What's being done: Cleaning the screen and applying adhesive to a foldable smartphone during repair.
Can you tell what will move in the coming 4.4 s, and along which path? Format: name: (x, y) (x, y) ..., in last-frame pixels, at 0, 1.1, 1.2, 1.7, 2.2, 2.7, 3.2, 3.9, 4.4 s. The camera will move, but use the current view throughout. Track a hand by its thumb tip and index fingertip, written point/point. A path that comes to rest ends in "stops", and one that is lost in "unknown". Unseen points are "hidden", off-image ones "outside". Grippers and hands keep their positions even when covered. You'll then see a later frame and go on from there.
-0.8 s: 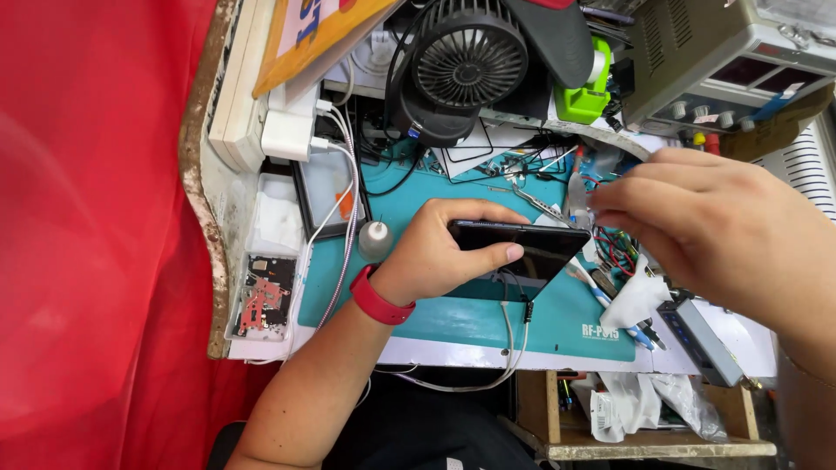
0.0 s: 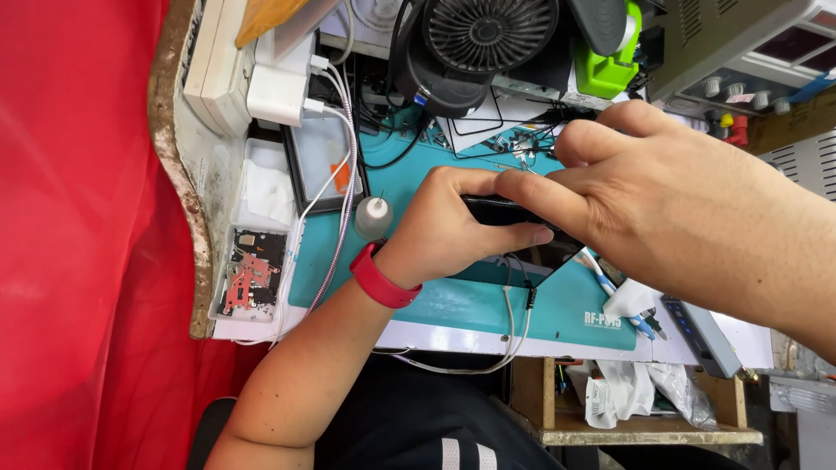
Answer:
black foldable smartphone: (522, 238) (534, 242) (531, 238) (544, 240) (542, 254) (550, 262) (545, 249) (546, 247) (540, 238)
left hand: (549, 235)/(546, 206) (544, 229)/(533, 215) (543, 230)/(533, 216) (551, 252)/(550, 217) (553, 260)/(550, 242) (556, 276)/(542, 228) (550, 264)/(524, 211) (529, 233)/(521, 225) (517, 217)/(522, 209)
right hand: (588, 208)/(516, 183) (574, 202)/(561, 138) (577, 219)/(584, 146) (563, 240)/(568, 232) (582, 236)/(584, 244) (559, 250)/(568, 268) (572, 221)/(554, 219) (642, 47)/(670, 17) (625, 70)/(628, 84)

